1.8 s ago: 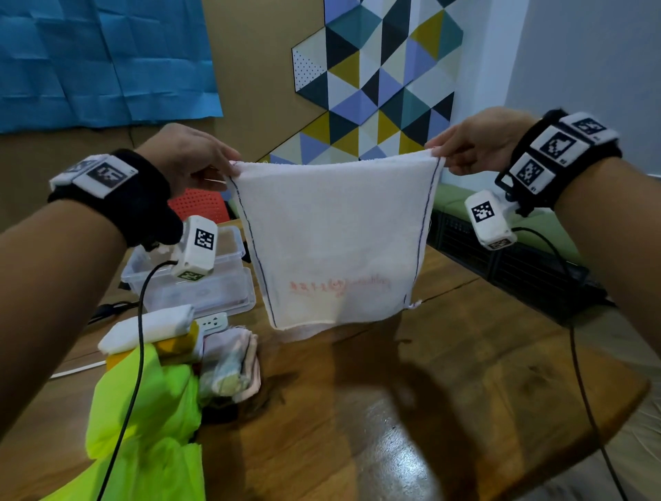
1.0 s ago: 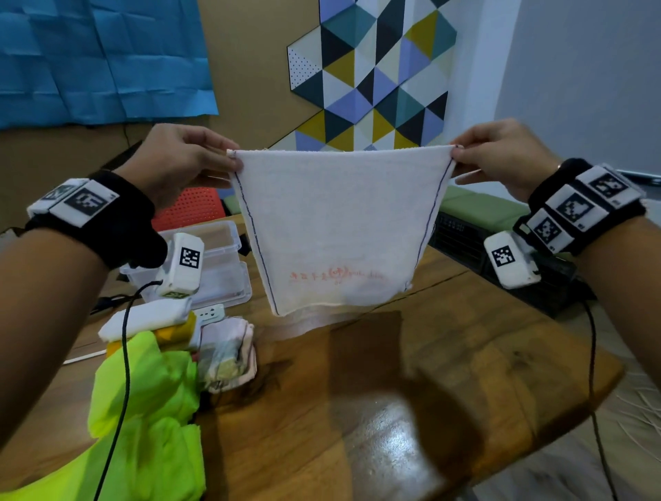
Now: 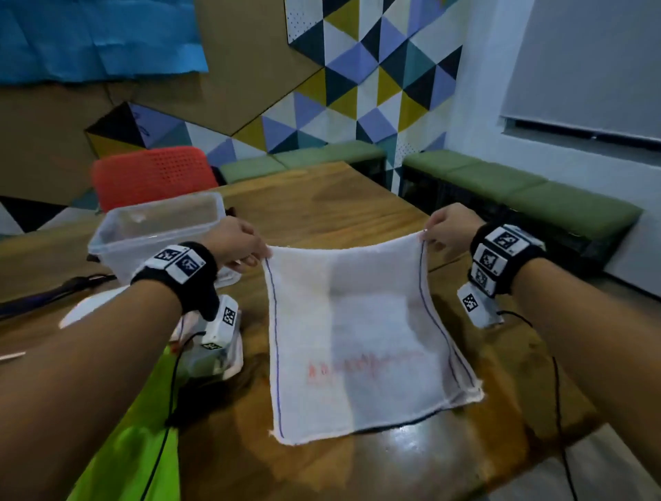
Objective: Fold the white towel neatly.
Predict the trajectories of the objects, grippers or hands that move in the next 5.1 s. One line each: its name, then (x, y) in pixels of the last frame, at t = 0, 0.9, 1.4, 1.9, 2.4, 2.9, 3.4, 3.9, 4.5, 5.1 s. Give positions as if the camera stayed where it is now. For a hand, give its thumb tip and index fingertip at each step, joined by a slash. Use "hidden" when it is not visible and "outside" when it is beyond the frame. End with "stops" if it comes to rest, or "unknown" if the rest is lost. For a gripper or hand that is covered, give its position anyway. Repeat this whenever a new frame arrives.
white towel with blue stitching and red print: (356, 339) (371, 355) (375, 357) (353, 387) (346, 397) (360, 405) (345, 449) (364, 409) (373, 377) (354, 396)
left hand: (271, 255)/(263, 253) (272, 395)/(279, 381) (345, 351)/(344, 323) (343, 445)/(314, 348) (351, 464)/(308, 360) (274, 411)/(282, 408) outside/(291, 461) (312, 378)/(314, 393) (338, 319)/(334, 317) (317, 368)/(346, 359)
right hand: (421, 234)/(424, 237) (476, 364)/(476, 361) (405, 333)/(400, 317) (375, 414)/(376, 344) (361, 430)/(370, 351) outside/(312, 458) outside (404, 394)/(398, 394) (418, 344)/(428, 326) (380, 429)/(350, 400)

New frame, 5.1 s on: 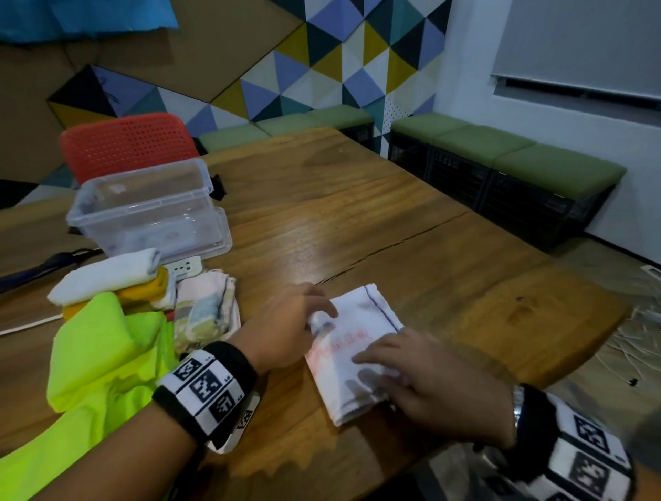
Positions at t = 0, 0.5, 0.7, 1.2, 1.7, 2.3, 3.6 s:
white towel with blue stitching and red print: (351, 349) (354, 356) (353, 358) (355, 344) (356, 349) (368, 340) (340, 370)
left hand: (314, 326)/(342, 317) (316, 390)/(344, 358) (344, 390)/(338, 382) (339, 410)/(349, 369) (320, 389)/(331, 367) (331, 325)/(328, 314) (314, 357)/(307, 346)
right hand: (377, 376)/(348, 352) (414, 368)/(372, 339) (381, 364)/(361, 339) (359, 399)/(353, 391) (389, 375)/(380, 367) (401, 326)/(408, 328) (330, 371)/(334, 354)

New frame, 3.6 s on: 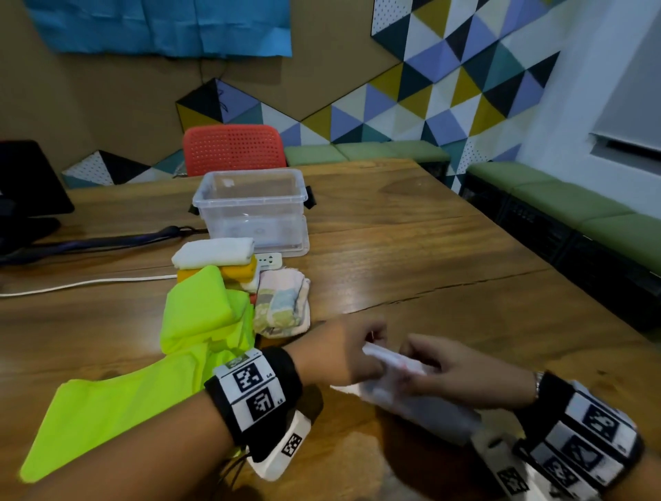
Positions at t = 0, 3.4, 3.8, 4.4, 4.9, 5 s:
white towel with blue stitching and red print: (405, 387) hidden hidden (251, 218) stops
transparent storage box: (253, 210) hidden hidden (246, 206) (233, 183) (233, 183)

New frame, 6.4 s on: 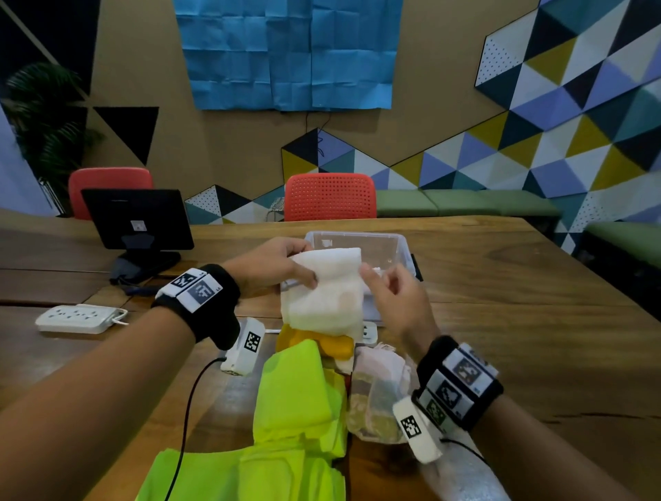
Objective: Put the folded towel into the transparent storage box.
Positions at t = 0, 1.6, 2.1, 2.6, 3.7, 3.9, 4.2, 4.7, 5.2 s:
cream folded towel: (324, 291) (343, 241) (336, 282) (337, 295) (335, 296) (337, 298) (337, 297) (343, 297) (343, 297)
transparent storage box: (370, 263) (370, 263) (340, 264) (336, 267) (348, 275) (350, 277) (352, 278) (358, 280) (359, 276)
left hand: (315, 284)/(316, 270) (333, 230)/(336, 222) (304, 258)/(301, 261) (304, 257)/(303, 258) (306, 260)/(307, 257) (308, 261)/(309, 258) (309, 261)/(310, 260) (310, 258)/(310, 248) (316, 253)/(309, 252)
right hand: (360, 267)/(377, 295) (350, 233)/(350, 232) (341, 261)/(341, 260) (356, 275)/(352, 278) (340, 281)/(339, 282) (351, 283)/(341, 279) (336, 286)/(331, 282) (335, 274)/(347, 274) (343, 228)/(349, 235)

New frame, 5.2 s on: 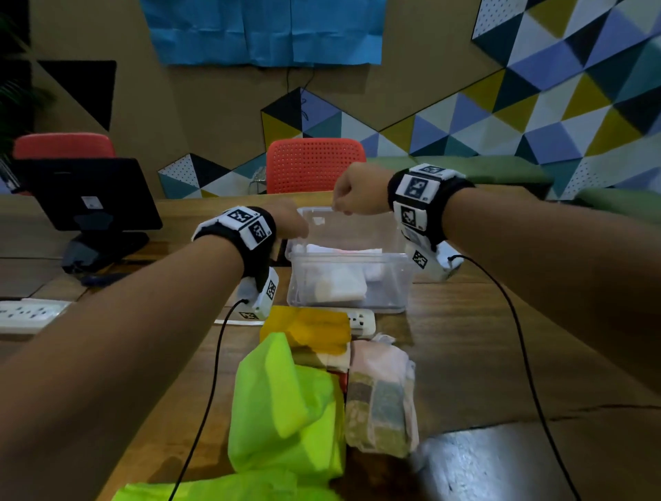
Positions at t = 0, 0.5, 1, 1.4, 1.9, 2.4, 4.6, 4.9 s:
left hand: (303, 233)/(295, 232) (271, 340)/(244, 346) (307, 407)/(272, 414) (314, 421)/(280, 409) (298, 316)/(301, 298) (318, 321)/(311, 312) unknown
right hand: (336, 203)/(342, 211) (297, 350)/(331, 351) (327, 442)/(332, 414) (326, 440)/(327, 403) (329, 443)/(312, 370) (328, 444)/(316, 369) unknown

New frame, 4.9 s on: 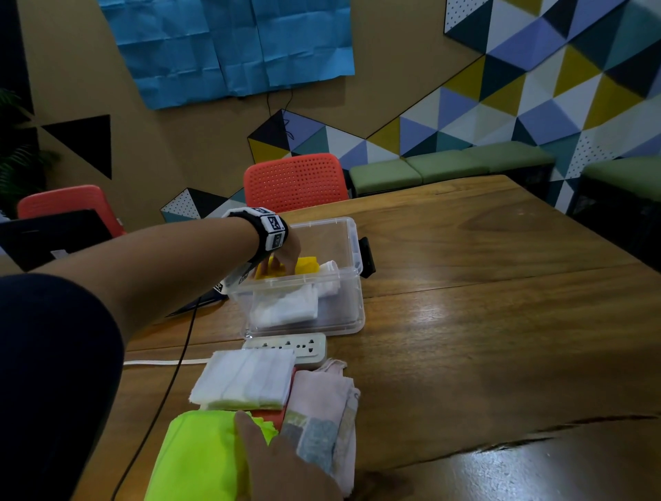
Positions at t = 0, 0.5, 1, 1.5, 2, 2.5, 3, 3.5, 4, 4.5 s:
transparent storage box: (303, 277) (303, 277) (303, 277) (303, 277) (303, 277) (310, 273) (467, 384) outside (581, 490) (581, 490)
neon yellow-green folded cloth: hidden hidden hidden (199, 479) (172, 500) outside stops

